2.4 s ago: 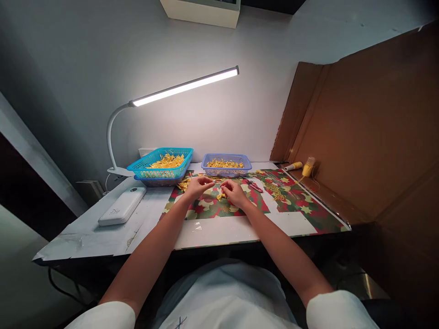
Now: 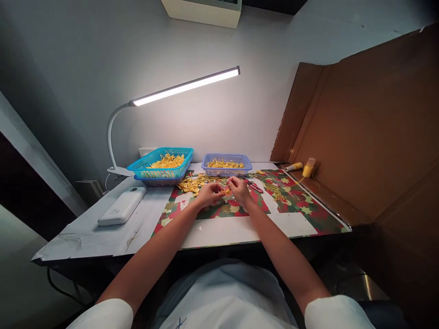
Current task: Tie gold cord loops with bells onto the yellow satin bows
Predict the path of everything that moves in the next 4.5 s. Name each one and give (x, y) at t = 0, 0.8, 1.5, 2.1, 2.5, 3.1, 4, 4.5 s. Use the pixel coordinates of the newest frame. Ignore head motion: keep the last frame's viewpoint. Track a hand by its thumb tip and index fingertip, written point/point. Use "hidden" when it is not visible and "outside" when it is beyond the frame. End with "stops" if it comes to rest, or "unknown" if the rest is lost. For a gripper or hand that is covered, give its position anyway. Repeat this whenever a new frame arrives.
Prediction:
left hand: (227, 194)/(223, 193) (225, 187)/(220, 185) stops
right hand: (228, 180)/(229, 186) (227, 184)/(230, 192) (233, 177)/(231, 184) (229, 182)/(232, 190) (227, 182)/(231, 192) (228, 183)/(231, 192) (226, 185)/(229, 192) (224, 187)/(220, 191)

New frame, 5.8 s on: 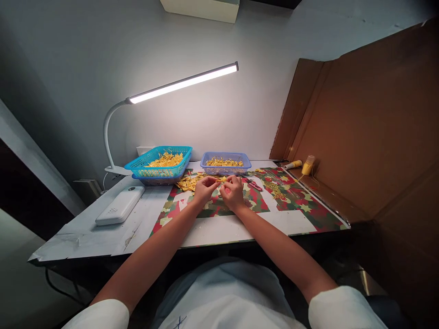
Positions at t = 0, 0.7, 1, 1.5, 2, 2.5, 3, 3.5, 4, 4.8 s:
yellow satin bow: (220, 181) (219, 182) (221, 183) (221, 183) (222, 185) (221, 184) (223, 186) (226, 189) (224, 187) (232, 198)
thin gold cord loop with bell: (223, 181) (223, 181) (223, 184) (223, 184) (223, 184) (223, 184) (225, 184) (235, 182) (231, 185) hidden
left hand: (222, 183)/(218, 182) (219, 183)/(215, 183) (222, 185)/(218, 183) (222, 185)/(217, 184) (224, 187)/(221, 187) (222, 185)/(220, 186) (223, 189)/(224, 191) (226, 193)/(225, 191) (222, 183)/(223, 183) (235, 208)/(234, 198)
right hand: (223, 186)/(222, 192) (226, 184)/(227, 190) (225, 185)/(228, 190) (225, 186)/(227, 191) (225, 185)/(225, 190) (222, 185)/(224, 184) (224, 180)/(225, 185) (243, 166)/(243, 172) unknown

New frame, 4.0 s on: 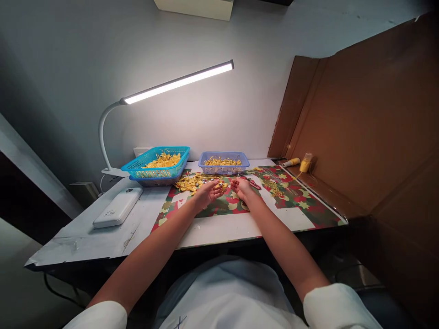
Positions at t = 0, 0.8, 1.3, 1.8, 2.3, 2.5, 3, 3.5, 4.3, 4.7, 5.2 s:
yellow satin bow: (222, 186) (230, 197) (226, 198) stops
thin gold cord loop with bell: (230, 185) hidden hidden hidden (215, 181) (216, 180) (217, 182) (215, 183) (220, 180) stops
left hand: (220, 182)/(221, 182) (234, 207)/(233, 197) (217, 186)/(216, 188) (212, 183)/(210, 171) (208, 177)/(209, 186) (207, 179)/(207, 185) (209, 181)/(208, 186) (213, 180)/(214, 187) (219, 180)/(218, 183) stops

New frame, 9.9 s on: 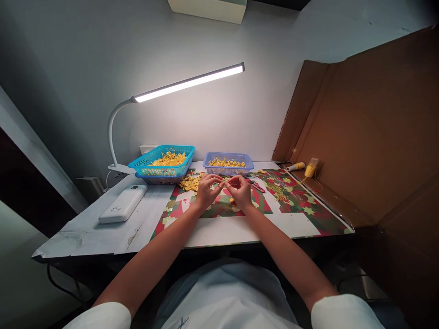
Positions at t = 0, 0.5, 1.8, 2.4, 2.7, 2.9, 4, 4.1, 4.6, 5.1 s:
yellow satin bow: (233, 201) (233, 201) (233, 201) (237, 198) (238, 200) (238, 202) (233, 193) stops
thin gold cord loop with bell: (225, 183) (226, 184) (236, 189) (236, 195) (235, 193) (232, 193) hidden hidden hidden hidden
left hand: (225, 182)/(224, 186) (225, 184)/(225, 187) (232, 191)/(227, 194) (236, 199)/(230, 200) (235, 202)/(230, 202) (236, 204)/(231, 205) (233, 193)/(227, 190) (233, 194)/(226, 190) (233, 193)/(230, 198) (233, 193)/(229, 199)
right hand: (226, 183)/(230, 183) (228, 186)/(228, 188) (240, 184)/(241, 190) (239, 194)/(241, 194) (238, 186)/(238, 187) (232, 186)/(232, 187) (235, 192)/(238, 195) stops

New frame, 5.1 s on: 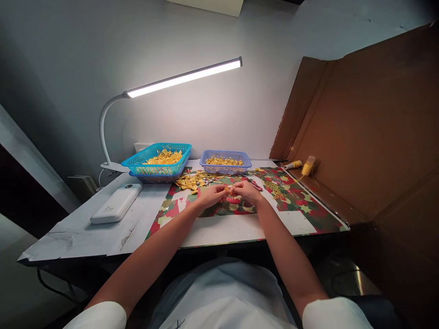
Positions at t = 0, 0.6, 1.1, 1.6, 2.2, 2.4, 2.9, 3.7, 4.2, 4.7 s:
left hand: (230, 192)/(226, 198) (225, 189)/(219, 195) (224, 191)/(217, 195) (225, 191)/(220, 196) (225, 191)/(225, 197) (226, 191)/(224, 197) (226, 194)/(224, 198) (227, 195)/(225, 200) (227, 192)/(223, 197) (227, 193)/(221, 197)
right hand: (233, 191)/(233, 195) (228, 188)/(225, 190) (231, 189)/(231, 192) (230, 185)/(234, 190) (229, 185)/(234, 194) (228, 185)/(233, 195) (231, 187)/(234, 197) (230, 189)/(232, 199) (231, 187)/(229, 191) (233, 191)/(236, 200)

